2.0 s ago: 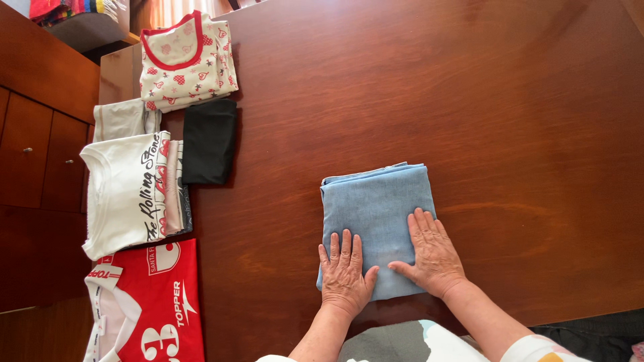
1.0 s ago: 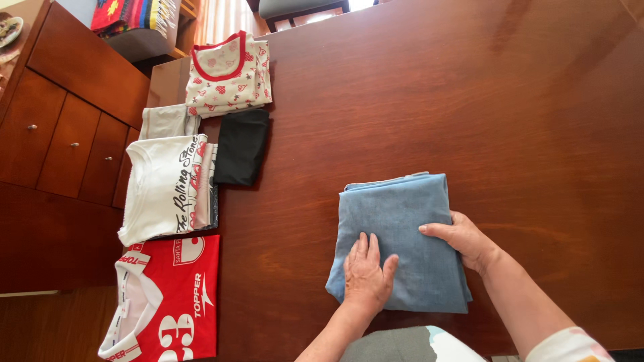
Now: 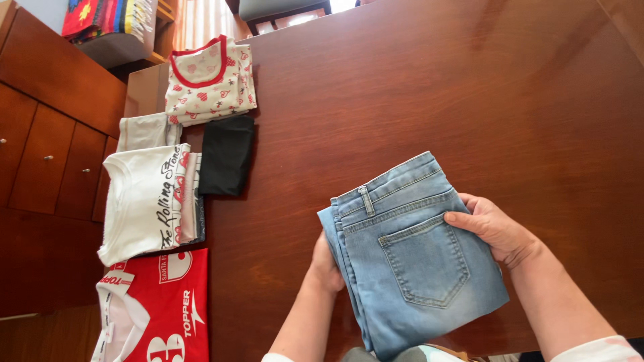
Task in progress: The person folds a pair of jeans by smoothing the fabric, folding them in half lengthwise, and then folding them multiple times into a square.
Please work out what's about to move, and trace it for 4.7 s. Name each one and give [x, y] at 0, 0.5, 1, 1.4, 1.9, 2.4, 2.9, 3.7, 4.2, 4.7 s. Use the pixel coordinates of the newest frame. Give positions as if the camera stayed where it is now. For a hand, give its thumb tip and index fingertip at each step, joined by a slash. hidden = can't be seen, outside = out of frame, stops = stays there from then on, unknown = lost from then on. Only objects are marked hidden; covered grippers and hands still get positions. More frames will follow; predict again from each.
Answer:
light blue jeans: [413, 256] [393, 250] [390, 250] [391, 247] [394, 249] [392, 250] [394, 248] [393, 266] [391, 274] [394, 270]
left hand: [320, 216]/[350, 212] [345, 231]/[334, 232] [364, 240]/[354, 223] [446, 268]/[446, 248] [450, 268]/[446, 237] [447, 262]/[441, 243] [441, 235]/[435, 239] [419, 216]/[412, 212] [402, 202]/[397, 202] [408, 199]/[409, 199]
right hand: [441, 216]/[431, 203] [433, 222]/[432, 217] [460, 250]/[454, 245] [452, 273]/[453, 270] [452, 257]/[452, 261] [443, 244]/[443, 247] [454, 241]/[455, 246] [464, 271]/[470, 282] [466, 275]/[477, 286] [467, 268]/[475, 259]

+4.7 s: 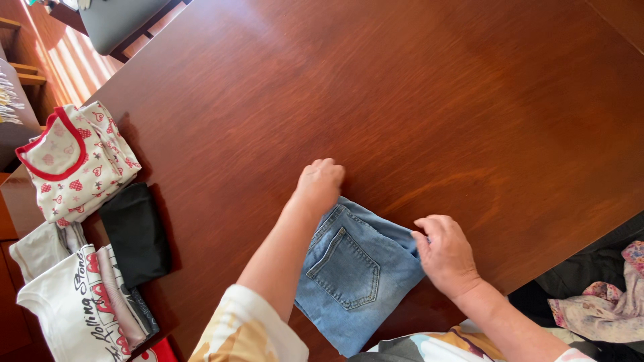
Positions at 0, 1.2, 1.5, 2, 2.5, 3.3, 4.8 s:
left hand: [334, 187]/[336, 186] [322, 196]/[325, 198] [309, 194]/[319, 202] [316, 191]/[314, 198] [310, 192]/[310, 198] [349, 207]/[332, 195] [322, 193]/[325, 194]
right hand: [411, 237]/[416, 224] [386, 276]/[390, 231] [386, 277]/[390, 232] [387, 279]/[389, 233] [390, 275]/[391, 233] [389, 271]/[391, 231] [355, 222]/[351, 220]

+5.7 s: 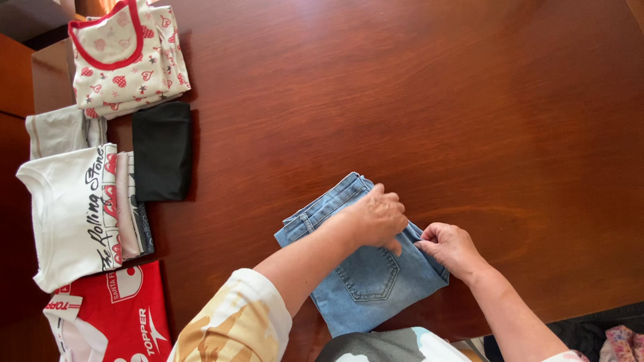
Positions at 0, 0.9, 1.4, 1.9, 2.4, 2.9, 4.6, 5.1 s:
light blue jeans: [362, 255] [367, 257] [366, 246] [368, 240] [381, 245] [391, 235] [236, 29] [220, 25]
left hand: [399, 250]/[394, 226] [414, 249]/[409, 242] [427, 231]/[422, 225] [394, 278]/[373, 234] [394, 286]/[383, 242] [356, 256]/[317, 234] unknown
right hand: [418, 247]/[420, 244] [421, 252]/[422, 243] [433, 240]/[430, 236] [437, 245]/[448, 260] [380, 251]/[386, 214] [413, 232]/[444, 201] [250, 9]/[272, 6] [198, 52]/[209, 21]

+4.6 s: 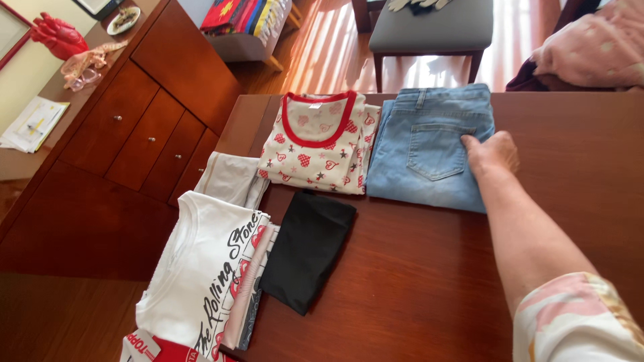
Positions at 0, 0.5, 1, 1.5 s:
light blue jeans: [435, 148] [432, 150] [455, 269] [452, 360]
right hand: [464, 138]/[490, 142] [395, 168]/[419, 140] [416, 305]/[441, 261] outside/[456, 343]

